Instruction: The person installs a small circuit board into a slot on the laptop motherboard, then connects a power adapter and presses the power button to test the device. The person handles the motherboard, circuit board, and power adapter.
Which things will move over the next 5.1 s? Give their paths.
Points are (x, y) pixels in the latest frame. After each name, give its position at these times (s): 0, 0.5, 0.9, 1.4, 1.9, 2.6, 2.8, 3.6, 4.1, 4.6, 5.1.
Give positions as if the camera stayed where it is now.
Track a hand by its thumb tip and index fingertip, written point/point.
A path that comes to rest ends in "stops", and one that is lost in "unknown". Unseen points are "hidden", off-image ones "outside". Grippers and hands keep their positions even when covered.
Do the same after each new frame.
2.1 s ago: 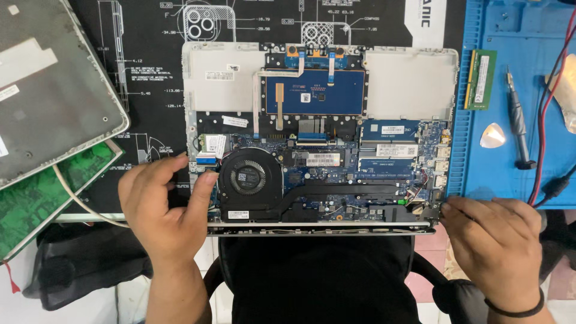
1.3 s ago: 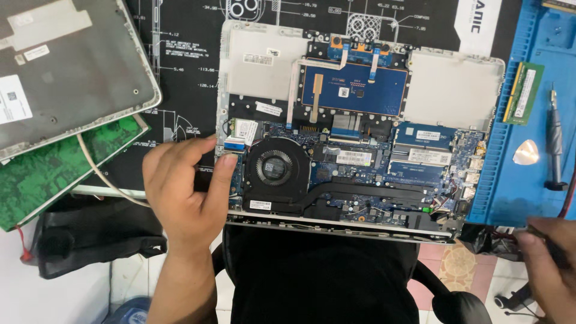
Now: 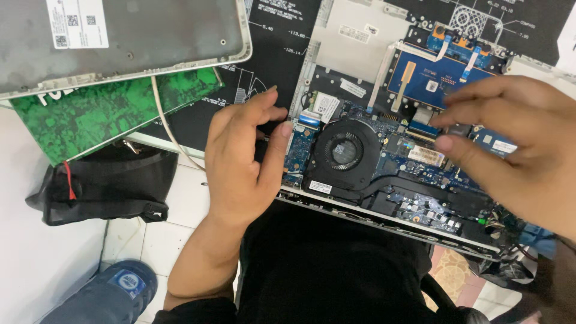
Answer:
left hand: (286, 126)/(274, 92) (284, 124)/(267, 86) (287, 123)/(276, 92) (259, 122)/(235, 86) (258, 128)/(247, 87) (273, 123)/(252, 89) (276, 120)/(260, 87) (292, 126)/(272, 88) (288, 127)/(271, 90) (284, 131)/(272, 99) (276, 130)/(266, 111)
right hand: (446, 145)/(443, 123) (380, 93)/(377, 78) (336, 93)/(322, 82) (317, 130)/(318, 115) (316, 127)/(323, 117) (330, 126)/(313, 104) (320, 127)/(302, 113) (316, 111)/(303, 108) (297, 119)/(296, 99) (511, 149)/(515, 133) (555, 228)/outside

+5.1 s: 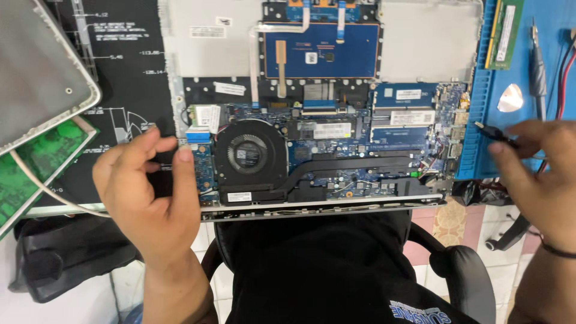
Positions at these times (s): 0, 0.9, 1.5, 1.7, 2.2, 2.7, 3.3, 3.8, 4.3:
black power adapter plug with cable: (493, 133) (502, 185) (510, 189) (501, 181) (495, 173) (487, 178) (483, 180) (476, 184) (480, 186)
left hand: (185, 150)/(161, 137) (164, 164)/(146, 156) (159, 164)/(140, 156) (158, 165)/(141, 156) (164, 167)/(144, 156) (164, 166)/(149, 159) (165, 159)/(151, 152) (169, 151)/(161, 149) (166, 152)/(156, 152)
right hand: (498, 147)/(518, 134) (475, 198)/(485, 180) (479, 196)/(491, 178) (470, 197)/(483, 174) (469, 187)/(482, 174) (460, 195)/(474, 183) (456, 194)/(469, 182) (455, 191)/(467, 176) (492, 192)/(508, 180)

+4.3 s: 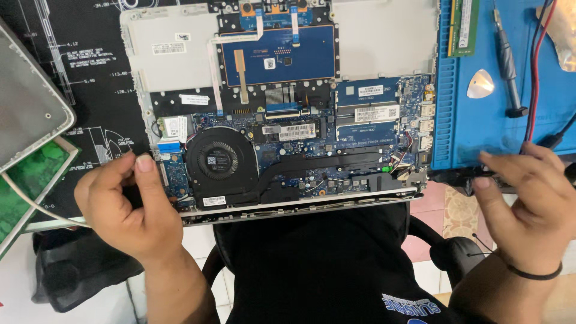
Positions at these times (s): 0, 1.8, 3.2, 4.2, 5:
right hand: (474, 180)/(488, 167) (410, 181)/(414, 160) (416, 201)/(408, 177) (419, 195)/(416, 182) (428, 189)/(416, 178)

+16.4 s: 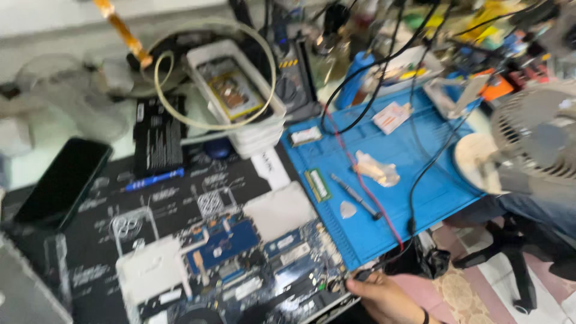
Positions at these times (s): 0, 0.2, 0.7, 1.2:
open laptop with exposed motherboard: (232, 273) (246, 281) (246, 282) (258, 273)
left hand: (164, 318)/(181, 296) outside outside outside
right hand: (348, 282)/(335, 272) (363, 283)/(354, 283) (372, 286)/(361, 286) (380, 280)/(366, 275)

